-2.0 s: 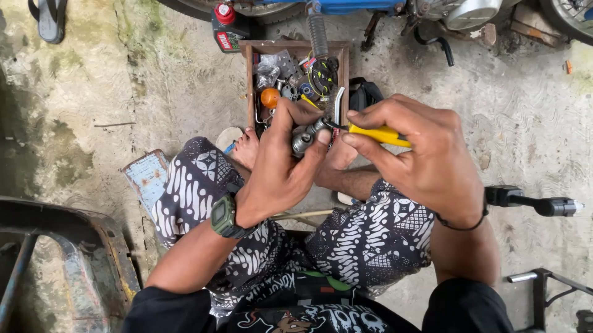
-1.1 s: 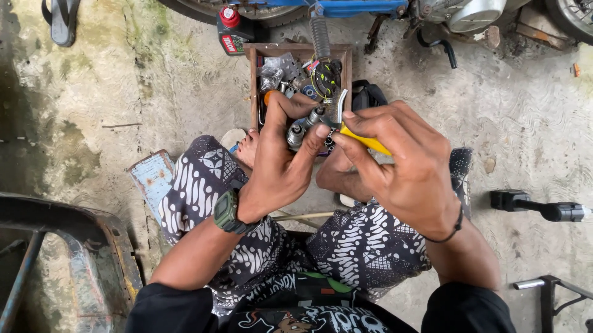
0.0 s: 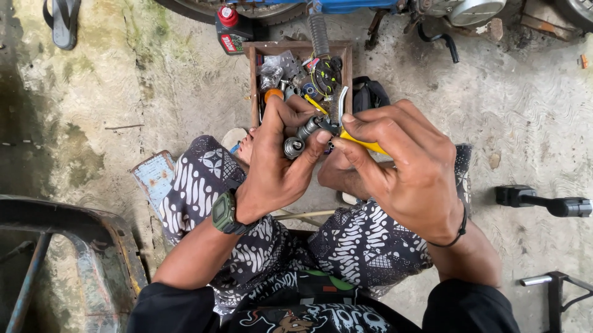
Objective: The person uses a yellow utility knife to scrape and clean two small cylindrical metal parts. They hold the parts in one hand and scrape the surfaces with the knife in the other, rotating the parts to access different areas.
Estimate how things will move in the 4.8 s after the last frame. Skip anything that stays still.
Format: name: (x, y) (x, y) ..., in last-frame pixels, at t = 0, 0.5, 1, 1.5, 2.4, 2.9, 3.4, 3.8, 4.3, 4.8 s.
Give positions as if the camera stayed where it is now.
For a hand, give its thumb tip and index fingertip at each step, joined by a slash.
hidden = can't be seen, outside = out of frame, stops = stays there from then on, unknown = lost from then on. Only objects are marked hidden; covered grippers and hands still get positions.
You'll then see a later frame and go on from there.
spark plug with short thread: (309, 128) (315, 122) (312, 124) (311, 126) (311, 123) (311, 123) (312, 124) (315, 126) (316, 121) (320, 121)
left hand: (322, 132)/(297, 133) (324, 127)/(303, 126) (321, 132)/(304, 128) (321, 131)/(298, 129) (321, 128)/(300, 127) (321, 129)/(296, 131) (323, 130)/(300, 129) (326, 133)/(302, 132) (326, 128)/(308, 125) (334, 130)/(315, 122)

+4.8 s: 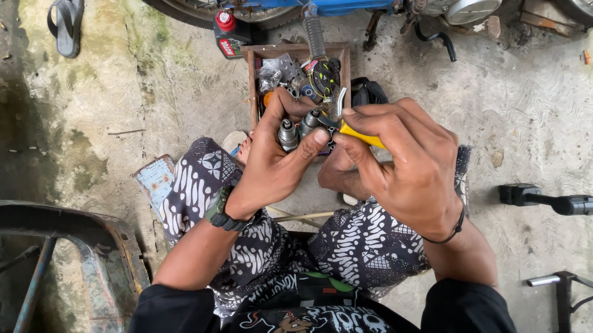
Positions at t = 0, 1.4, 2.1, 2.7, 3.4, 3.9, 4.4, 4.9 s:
yellow utility knife: (369, 139) (364, 141) (363, 144) (354, 170) (347, 153) (349, 114) (333, 116) (330, 127)
spark plug with long thread: (288, 136) (292, 143) (285, 146) (273, 133) (258, 122) (248, 120) (247, 117) (254, 118)
spark plug with short thread: (310, 120) (310, 126) (304, 128) (292, 114) (281, 106) (275, 108) stops
left hand: (324, 129)/(306, 122) (321, 130)/(302, 131) (320, 132)/(301, 127) (296, 123)/(289, 112) (277, 111)/(276, 109) (283, 113)/(266, 106) (285, 110)/(274, 89) (280, 110)/(269, 101)
right hand: (338, 135)/(349, 123) (335, 141)/(347, 130) (330, 144)/(347, 130) (346, 125)/(357, 118) (349, 151)/(329, 93) (323, 121)/(333, 89) (320, 123)/(328, 94) (315, 130)/(316, 107)

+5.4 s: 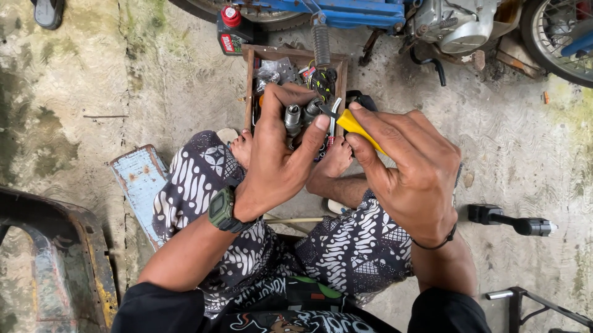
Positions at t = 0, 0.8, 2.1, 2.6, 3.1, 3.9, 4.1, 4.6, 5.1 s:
spark plug with long thread: (293, 119) (298, 127) (295, 126) (301, 125) stops
spark plug with short thread: (310, 111) (317, 116) (316, 113) (320, 114) (322, 114) (324, 114) (322, 115) (327, 118) (325, 121)
left hand: (320, 117)/(307, 105) (327, 119)/(309, 116) (326, 115)/(304, 115) (329, 119)/(311, 112) (333, 120)/(310, 117) (334, 118)/(313, 118) (332, 117)/(310, 120) (339, 122)/(323, 113) (341, 124)/(317, 118)
right hand: (352, 133)/(353, 109) (356, 138)/(360, 111) (353, 139)/(356, 113) (356, 140)/(360, 114) (359, 145)/(363, 116) (359, 144)/(364, 118) (357, 144)/(363, 119) (365, 144)/(367, 115) (367, 142)/(365, 118)

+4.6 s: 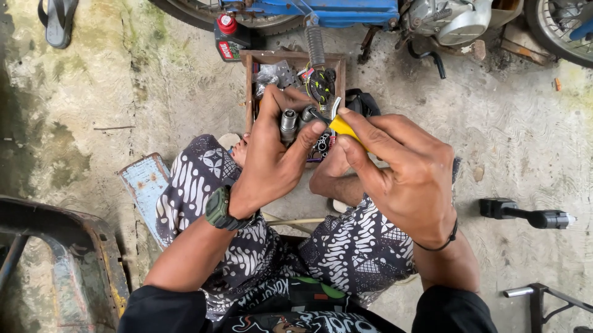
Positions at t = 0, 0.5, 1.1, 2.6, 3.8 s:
spark plug with long thread: (288, 126) (284, 126) (287, 129) (289, 139) (269, 125)
spark plug with short thread: (308, 116) (304, 120) (305, 124) (308, 130) (293, 120)
left hand: (319, 119)/(304, 112) (319, 121)/(296, 116) (321, 124)/(298, 123) (321, 139)/(290, 132) (288, 121)/(287, 114)
right hand: (345, 139)/(345, 111) (347, 138)/(343, 114) (347, 138)/(343, 114) (344, 149)/(342, 125) (332, 133)/(332, 116)

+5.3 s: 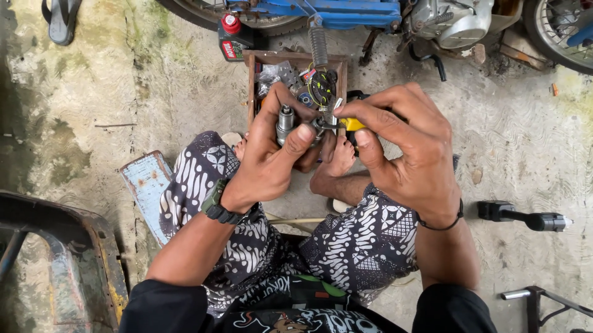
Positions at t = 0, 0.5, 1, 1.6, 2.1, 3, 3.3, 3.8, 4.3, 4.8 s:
yellow utility knife: (355, 124) (379, 105) (361, 160) (339, 242) (384, 250) (359, 232) (372, 255) (374, 299) outside outside
spark plug with long thread: (285, 124) (277, 132) (269, 155) (251, 234) (285, 288) (291, 232) (292, 259) (300, 311) outside outside
spark plug with short thread: (317, 127) (309, 143) (302, 160) (286, 242) (322, 307) (314, 214) (330, 261) (331, 327) (346, 322) outside
left hand: (308, 129)/(304, 122) (297, 145)/(305, 132) (297, 169)/(296, 149) (282, 250)/(278, 227) (314, 315)/(316, 289) (315, 224)/(291, 219) (324, 266)/(312, 252) outside/(320, 311) (337, 326)/(324, 332) outside
right hand: (358, 133)/(339, 111) (377, 114)/(364, 92) (341, 181)/(342, 148) (317, 267)/(317, 221) (363, 266)/(366, 234) (334, 248)/(339, 214) (354, 275)/(350, 236) (357, 321)/(356, 288) outside outside

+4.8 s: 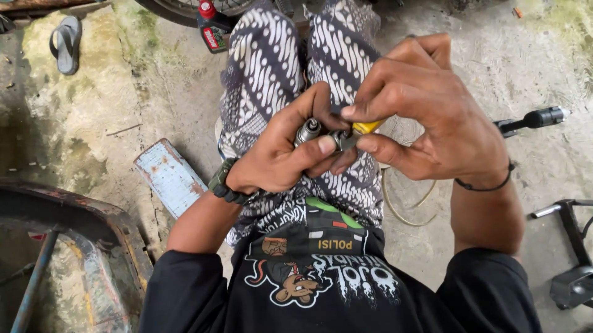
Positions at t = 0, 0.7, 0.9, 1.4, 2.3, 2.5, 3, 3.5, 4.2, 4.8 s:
yellow utility knife: (367, 126) (375, 105) (392, 103) (388, 96) (358, 112) (353, 115) (346, 117) (350, 112) (347, 126) (341, 119)
spark plug with long thread: (307, 132) (310, 116) (301, 102) (298, 101) (302, 113) (304, 117) (307, 119) (298, 107) stops
spark plug with short thread: (338, 138) (339, 121) (326, 108) (319, 110) (320, 100) (319, 98) (321, 100) (317, 106) stops
left hand: (335, 140)/(322, 135) (335, 124)/(336, 119) (324, 107)/(330, 90) (312, 105)/(321, 96) (308, 114)/(306, 114) (313, 117)/(305, 112) (315, 121)/(307, 115) (299, 108)/(304, 108) (289, 92)/(305, 98) (295, 103)/(300, 96)
right hand: (357, 144)/(355, 121) (367, 122)/(363, 100) (388, 121)/(380, 94) (383, 101)/(371, 87) (352, 114)/(352, 102) (341, 120)/(349, 105) (334, 121)/(341, 107) (336, 112)/(340, 99) (328, 111)/(331, 95) (321, 107)/(321, 99)

